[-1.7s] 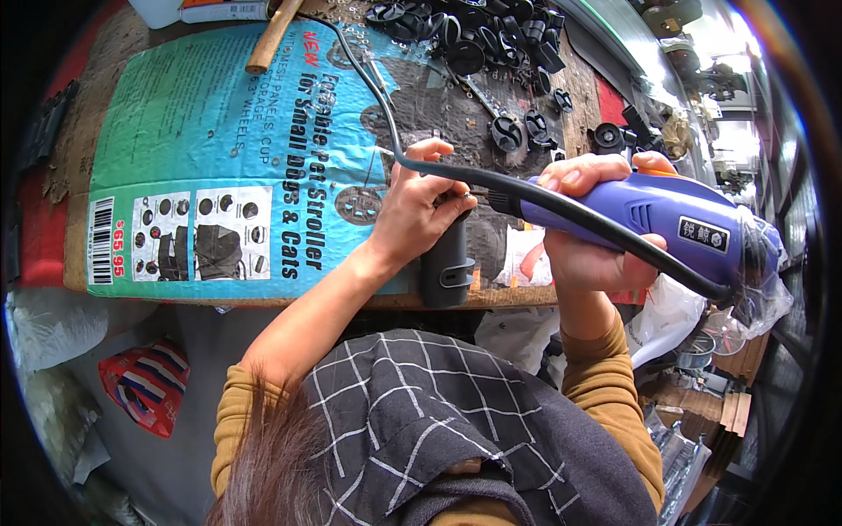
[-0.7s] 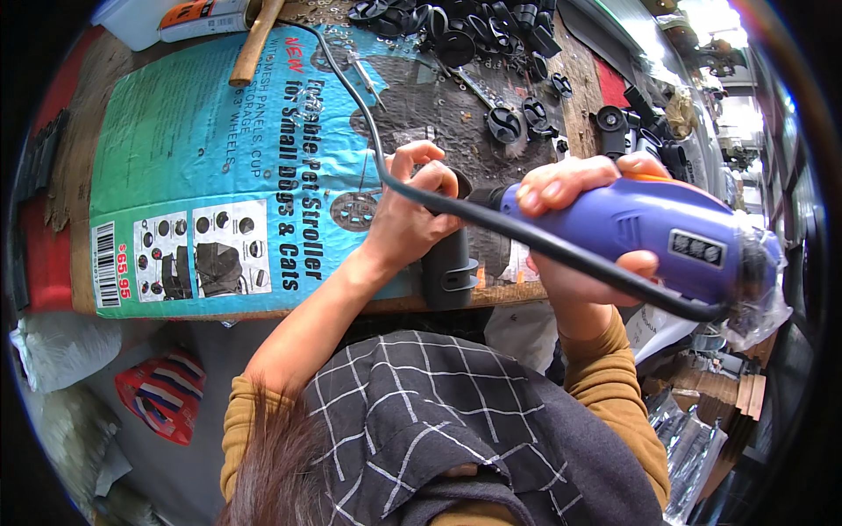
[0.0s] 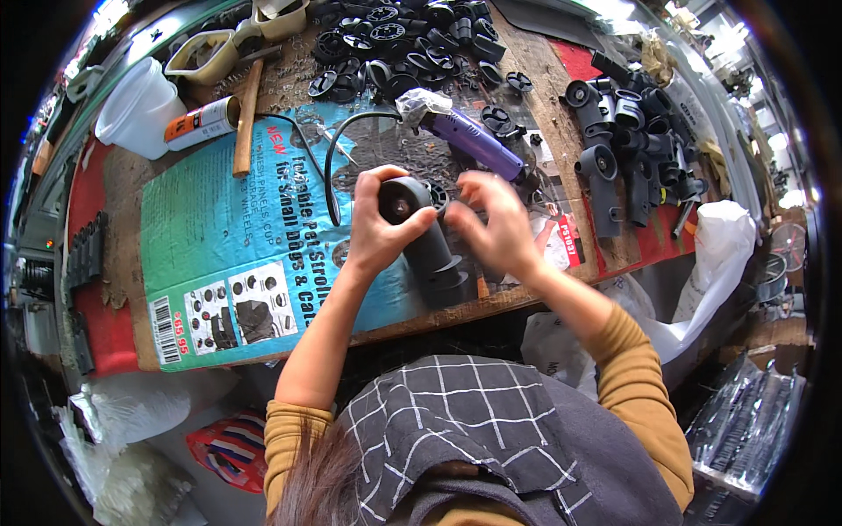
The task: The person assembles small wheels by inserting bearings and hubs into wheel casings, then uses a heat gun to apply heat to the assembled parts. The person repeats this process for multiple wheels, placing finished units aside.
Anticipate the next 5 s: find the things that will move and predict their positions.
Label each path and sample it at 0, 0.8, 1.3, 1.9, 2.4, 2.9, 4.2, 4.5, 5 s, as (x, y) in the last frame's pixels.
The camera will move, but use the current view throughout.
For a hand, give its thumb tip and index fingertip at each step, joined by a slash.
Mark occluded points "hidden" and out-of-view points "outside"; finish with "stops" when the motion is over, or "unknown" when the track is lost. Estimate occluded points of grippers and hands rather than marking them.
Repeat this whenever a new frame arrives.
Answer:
grey plastic wheel casing: (424, 239) (390, 284) (416, 280) (408, 284) (414, 274) (419, 278) (430, 325) (452, 233) (416, 283)
round black toothed hub cap: (435, 196) (435, 196) (435, 196) (433, 210) (459, 218) (407, 233) (426, 307) hidden hidden
small metal spring: hidden (437, 191) (399, 236) (399, 232) (399, 229) hidden hidden hidden hidden
left hand: (434, 214)/(404, 176) (384, 284)/(339, 232) (411, 275)/(369, 216) (402, 238)/(388, 204) (413, 264)/(363, 214) (407, 256)/(379, 226) (464, 340)/(410, 298) (423, 240)/(400, 198) (428, 243)/(394, 207)
right hand: (442, 216)/(462, 175) (423, 193)/(429, 185) (404, 247)/(408, 232) (451, 222)/(444, 201) (465, 230)/(467, 205) (421, 241)/(399, 219) (445, 331)/(441, 289) (433, 235)/(436, 215) (422, 220)/(414, 219)

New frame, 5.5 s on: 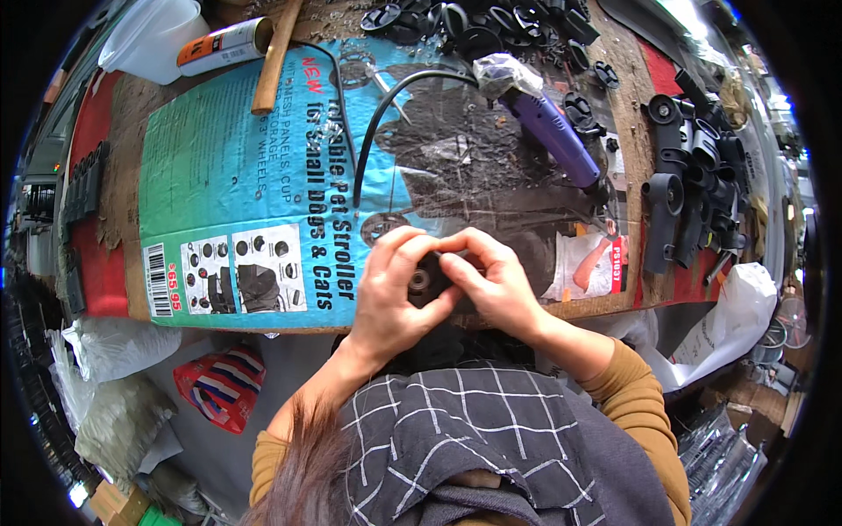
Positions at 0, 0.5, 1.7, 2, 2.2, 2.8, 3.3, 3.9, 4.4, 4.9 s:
purple electric screwdriver: (546, 129) (546, 129) (546, 129) (546, 129) (546, 129) (546, 129) (546, 129) (647, 156) (692, 245) (661, 291)
grey plastic wheel casing: (428, 292) (400, 311) (481, 264) (481, 265) (482, 270) (485, 267) (483, 270) stops
left hand: (456, 285)/(439, 235) (417, 295)/(392, 254) (511, 230)/(478, 180) (505, 224)/(483, 183) (505, 224)/(494, 191) (504, 224)/(491, 192) (503, 222)/(498, 207) (507, 221)/(505, 208) (508, 221)/(505, 208) (507, 226)/(496, 208)
right hand: (442, 255)/(435, 244) (400, 233)/(404, 230) (573, 198)/(576, 192) (625, 177)/(633, 183) (618, 173)/(621, 181) (621, 186)/(625, 189) (505, 207)/(528, 186) (606, 140)/(642, 113) (725, 271)/(701, 165) (689, 324)/(670, 172)

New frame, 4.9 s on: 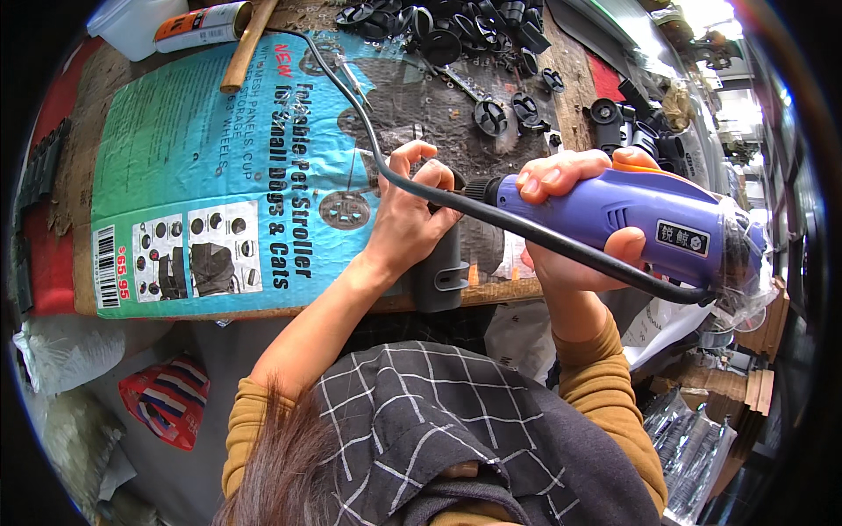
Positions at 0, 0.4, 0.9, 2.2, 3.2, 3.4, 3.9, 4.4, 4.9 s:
purple electric screwdriver: (618, 217) (603, 212) (593, 190) (472, 90) hidden hidden hidden hidden hidden
grey plastic wheel casing: (438, 254) (439, 256) (440, 255) (644, 177) hidden hidden hidden hidden hidden
grey plastic wheel casing: hidden hidden hidden hidden (43, 165) (47, 160) (81, 182) (176, 233) (176, 233)
grey plastic wheel casing: hidden hidden hidden hidden (57, 155) (61, 153) (52, 169) (52, 169) (108, 205)
left hand: (459, 207)/(449, 190) (452, 208)/(447, 191) (447, 202)/(449, 165) (502, 159)/(483, 123) (67, 180)/(47, 179) (68, 168)/(53, 160) (100, 203)/(82, 184) (171, 219)/(147, 194) (117, 207)/(129, 217)
right hand: (647, 242)/(613, 135) (621, 242)/(557, 154) (591, 223)/(554, 114) (626, 178)/(639, 181) (160, 175)/(147, 131) (155, 172)/(152, 136) unknown

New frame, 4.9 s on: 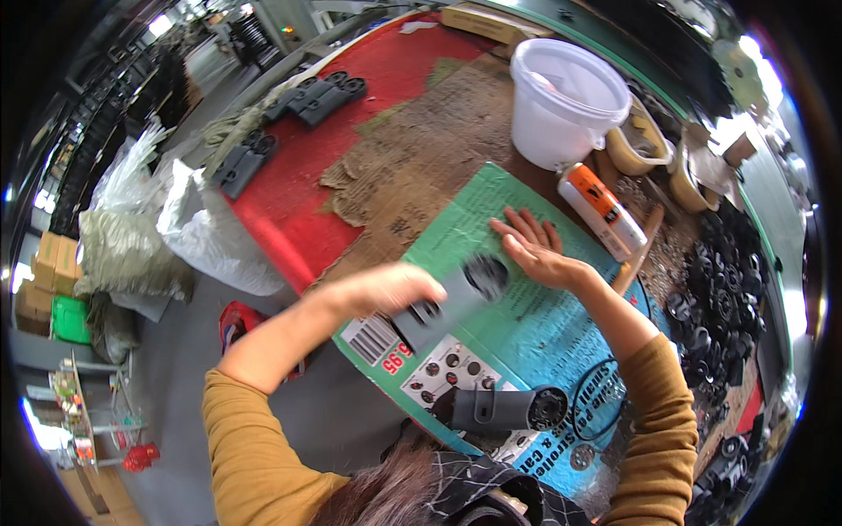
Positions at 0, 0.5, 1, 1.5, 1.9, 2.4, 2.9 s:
grey plastic wheel casing: (450, 300) (495, 388) stops
pair of grey wheel casings: (246, 162) (246, 160) (266, 171) (433, 299) (454, 322) stops
pair of grey wheel casings: (325, 97) (325, 97) (325, 97) (325, 97) (325, 97) (324, 97) (396, 232)
left hand: (441, 291)/(437, 302) (232, 169)/(218, 178) (244, 191)/(229, 183) (409, 330)/(389, 297) (295, 178)/(298, 176) (301, 98)/(288, 97) (350, 272)/(336, 232)

